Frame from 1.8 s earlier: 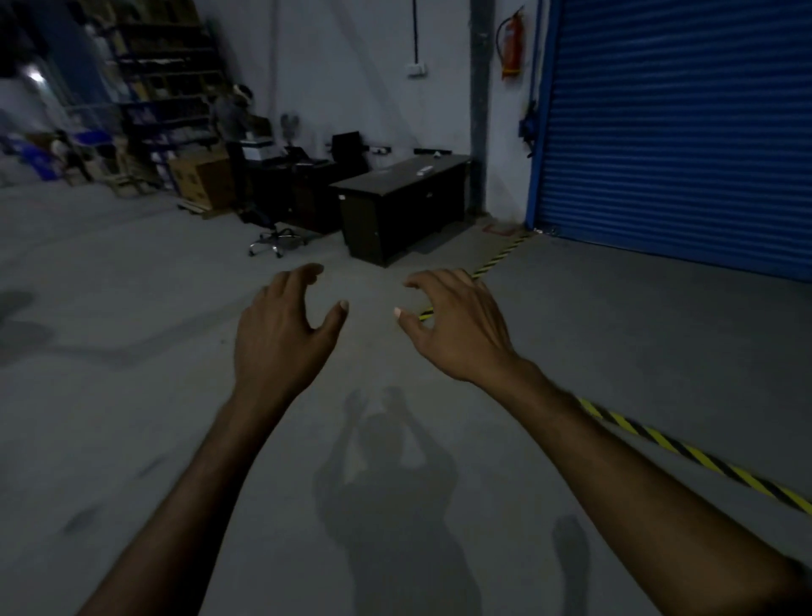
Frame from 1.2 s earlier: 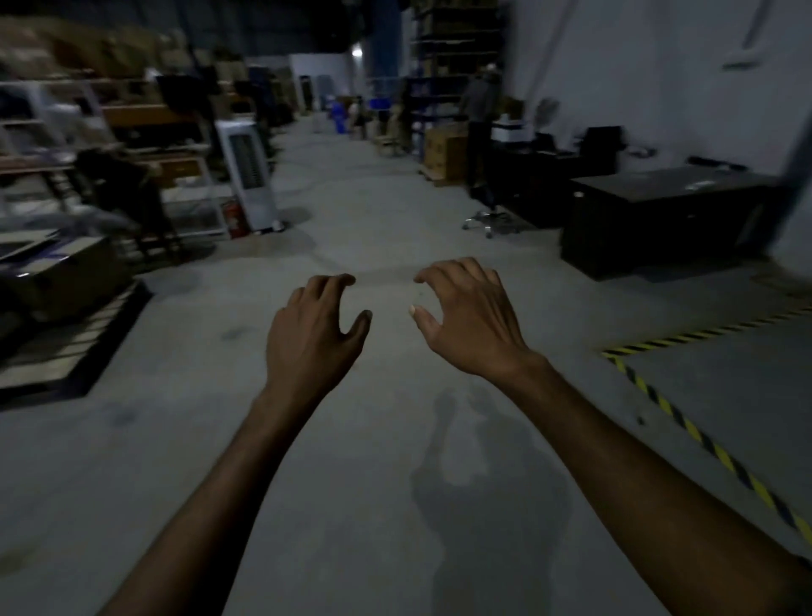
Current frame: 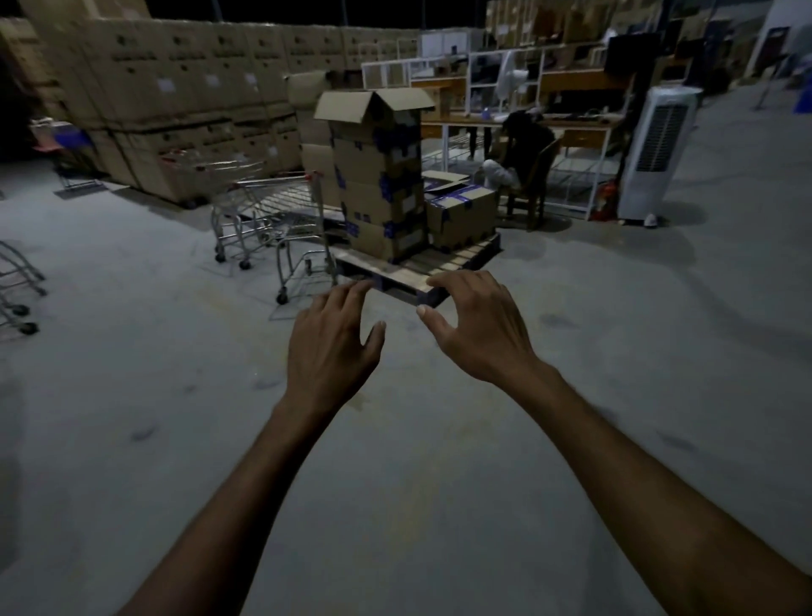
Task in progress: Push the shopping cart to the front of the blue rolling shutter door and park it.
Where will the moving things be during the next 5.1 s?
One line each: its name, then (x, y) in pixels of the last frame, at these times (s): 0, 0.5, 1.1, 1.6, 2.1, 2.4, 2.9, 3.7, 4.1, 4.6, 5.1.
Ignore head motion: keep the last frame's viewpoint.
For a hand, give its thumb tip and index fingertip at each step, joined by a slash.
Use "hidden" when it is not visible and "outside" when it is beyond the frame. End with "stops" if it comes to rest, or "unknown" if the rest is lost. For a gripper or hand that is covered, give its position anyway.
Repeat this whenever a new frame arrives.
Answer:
metal shopping cart with red corners: (294, 226) (294, 226) (294, 226) (294, 226) (294, 226) (294, 226) (294, 226) (294, 226) (306, 213) (308, 217) (308, 227)
left hand: (383, 322)/(366, 282) (320, 250)/(311, 246) (285, 224)/(275, 215) (239, 202)/(229, 191) (221, 172)/(221, 179) (226, 167)/(221, 167) (231, 171)/(228, 163) (250, 172)/(250, 166) (265, 184)/(267, 175) (266, 188)/(267, 182) (257, 195)/(254, 197)
right hand: (423, 308)/(432, 283) (343, 243)/(351, 241) (304, 206)/(311, 200) (249, 181)/(256, 176) (230, 166)/(234, 170) (236, 166)/(240, 169) (244, 173)/(244, 164) (258, 174)/(260, 166) (276, 185)/(277, 176) (276, 187)/(279, 182) (266, 192)/(271, 191)

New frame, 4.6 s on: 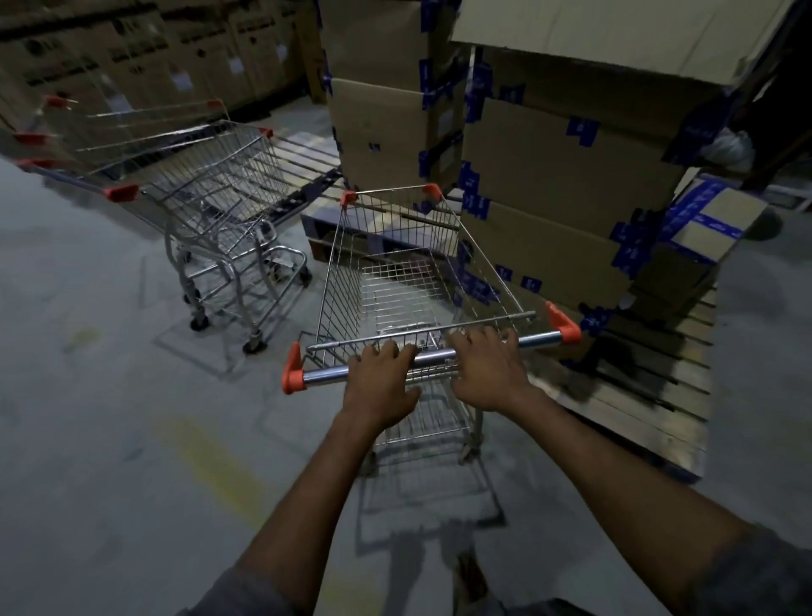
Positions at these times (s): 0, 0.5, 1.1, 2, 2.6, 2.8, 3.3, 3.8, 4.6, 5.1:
metal shopping cart with red corners: (409, 295) (426, 336) (500, 384) (613, 521) outside outside outside outside hidden hidden
left hand: (418, 387)/(410, 350) (420, 476)/(396, 463) outside/(452, 590) outside unknown
right hand: (457, 382)/(453, 346) (469, 474)/(488, 467) outside outside unknown

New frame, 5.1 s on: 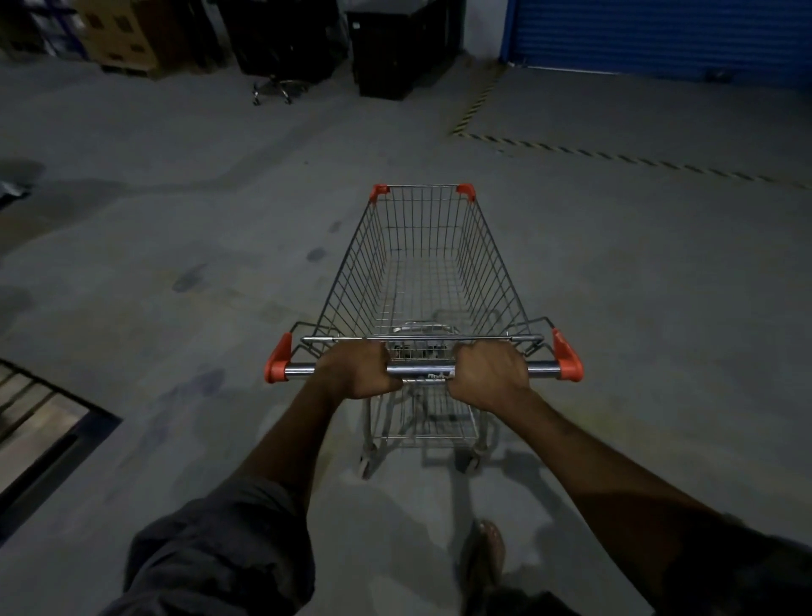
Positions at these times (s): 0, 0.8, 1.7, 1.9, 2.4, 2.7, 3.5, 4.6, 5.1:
metal shopping cart with red corners: (422, 287) (502, 202) (527, 125) (535, 113) (556, 87) (562, 74) (566, 40) (571, 15) (562, 6)
left hand: (404, 376)/(381, 376) (483, 260)/(463, 256) (506, 171)/(495, 174) (511, 159)/(502, 158) (537, 123)/(525, 121) (542, 110)/(532, 107) (548, 71)/(540, 69) (559, 41)/(550, 42) (553, 29)/(546, 30)
right hand: (450, 372)/(464, 365) (526, 261)/(532, 258) (543, 173)/(552, 175) (554, 158)/(561, 161) (571, 125)/(577, 127) (575, 114)/(582, 110) (578, 64)/(582, 66) (581, 34)/(585, 38) (569, 31)/(575, 31)

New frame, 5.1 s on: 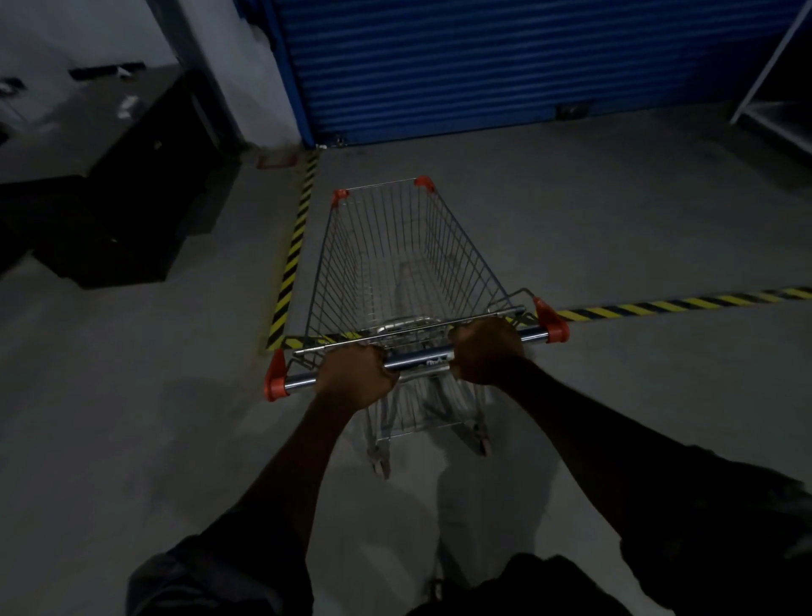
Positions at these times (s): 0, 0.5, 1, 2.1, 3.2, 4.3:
metal shopping cart with red corners: (396, 279) (374, 209) (345, 165) (315, 112) (306, 100) (349, 185)
left hand: (397, 369)/(377, 363) (374, 277)/(356, 276) (343, 223)/(327, 225) (308, 152)/(300, 153) (309, 135)/(305, 122) (308, 148)/(305, 129)
right hand: (451, 363)/(465, 348) (422, 274)/(431, 265) (387, 221)/(394, 213) (337, 146)/(343, 142) (346, 147)/(345, 109) (345, 140)/(356, 137)

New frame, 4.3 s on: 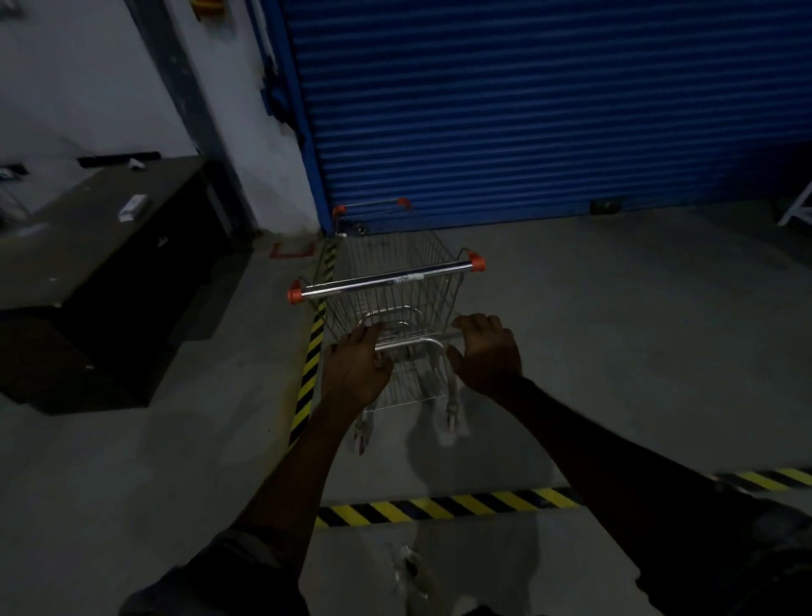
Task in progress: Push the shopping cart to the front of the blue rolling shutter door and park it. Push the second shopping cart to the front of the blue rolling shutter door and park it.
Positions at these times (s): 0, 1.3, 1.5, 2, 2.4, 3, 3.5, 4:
left hand: (387, 362)/(381, 327) outside outside unknown
right hand: (451, 353)/(461, 338) outside outside unknown

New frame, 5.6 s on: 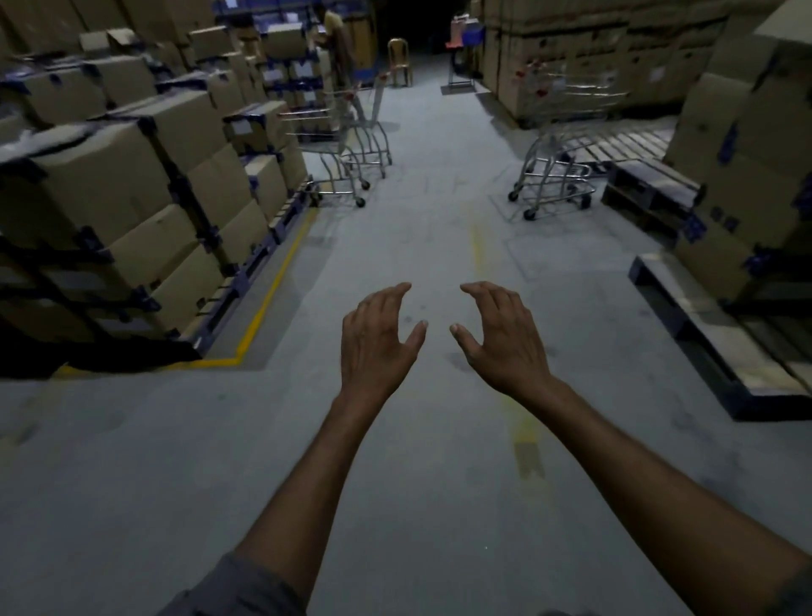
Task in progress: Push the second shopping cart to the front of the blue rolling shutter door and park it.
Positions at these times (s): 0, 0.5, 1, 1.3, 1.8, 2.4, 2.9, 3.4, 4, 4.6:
left hand: (423, 320)/(406, 284) (486, 220)/(467, 206) (492, 180)/(482, 164) (486, 156)/(479, 141) (488, 128)/(485, 111) (495, 99)/(492, 85) (494, 87)/(494, 72) (506, 82)/(508, 68) (521, 74)/(523, 63) (519, 88)/(526, 81)
right hand: (459, 323)/(470, 285) (512, 227)/(521, 207) (513, 180)/(520, 167) (505, 153)/(513, 142) (504, 127)/(512, 117) (513, 101)/(518, 93) (505, 90)/(510, 82) (517, 84)/(521, 75) (528, 75)/(532, 67) (523, 89)/(530, 82)

